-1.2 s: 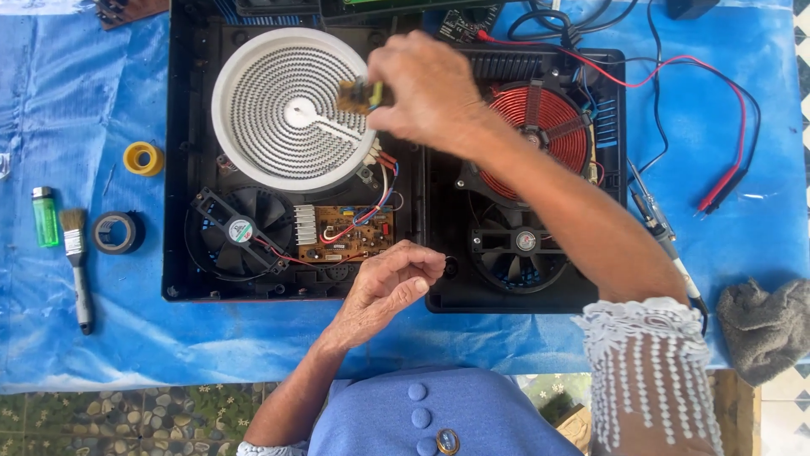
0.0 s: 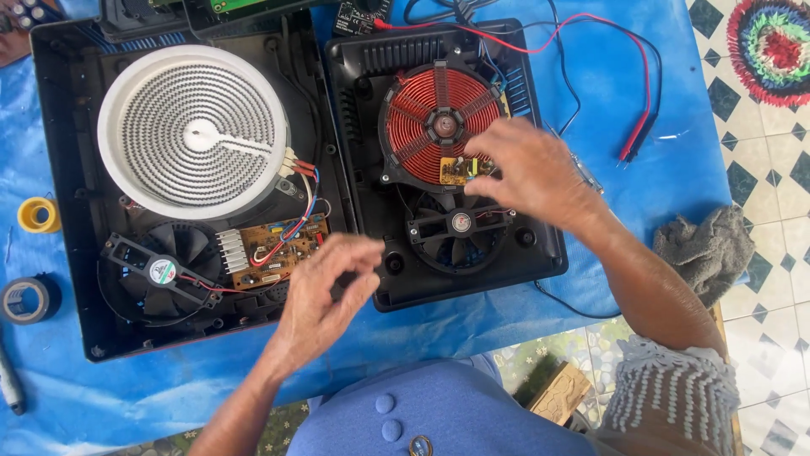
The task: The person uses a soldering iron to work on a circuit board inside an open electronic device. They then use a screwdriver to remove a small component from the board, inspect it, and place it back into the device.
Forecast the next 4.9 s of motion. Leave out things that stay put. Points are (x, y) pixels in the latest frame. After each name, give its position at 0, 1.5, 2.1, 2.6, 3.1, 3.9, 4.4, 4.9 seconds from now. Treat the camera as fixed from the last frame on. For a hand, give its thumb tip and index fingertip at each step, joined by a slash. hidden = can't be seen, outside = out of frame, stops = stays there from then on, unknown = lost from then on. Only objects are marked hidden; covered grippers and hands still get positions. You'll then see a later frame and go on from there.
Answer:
small yellow-brown circuit board: (466, 170) (467, 172) (466, 170) (448, 206) (431, 219) outside (36, 151) (40, 156)
left hand: (370, 272)/(384, 243) (400, 82)/(413, 78) (412, 136)/(430, 108) (449, 237)/(452, 182) (440, 237)/(434, 195) outside (60, 159)/(29, 160) (84, 138)/(52, 104)
right hand: (467, 182)/(469, 154) (492, 162)/(494, 146) (471, 175)/(480, 158) (456, 208)/(457, 189) (438, 220)/(443, 199) (525, 229)/(518, 192) (507, 240)/(499, 212) (515, 200)/(522, 170)

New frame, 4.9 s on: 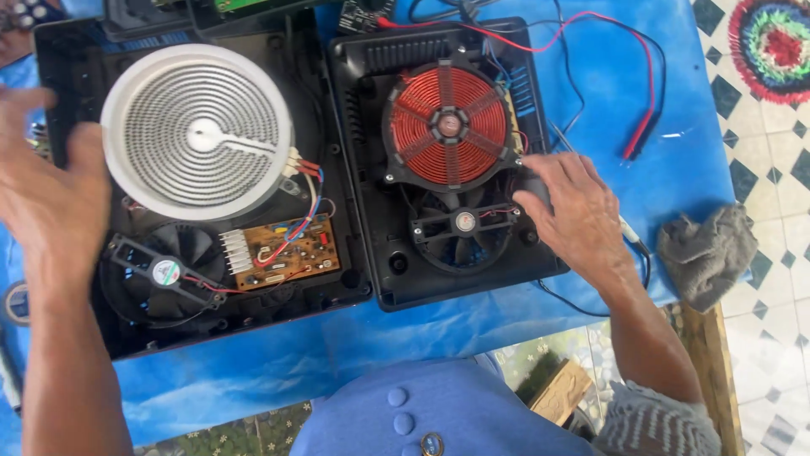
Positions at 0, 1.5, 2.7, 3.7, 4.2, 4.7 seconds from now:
clear-handled screwdriver: (564, 142) (564, 142) (608, 150) (455, 209) (450, 217) (437, 231)
left hand: (83, 131)/(51, 96) (404, 269)/(397, 260) (403, 267)/(403, 248) (435, 224)/(434, 221) stops
right hand: (519, 194)/(526, 164) (614, 174)/(610, 174) (635, 156)/(637, 157) (439, 209)/(446, 195) (432, 215)/(437, 201) (460, 230)/(437, 212)

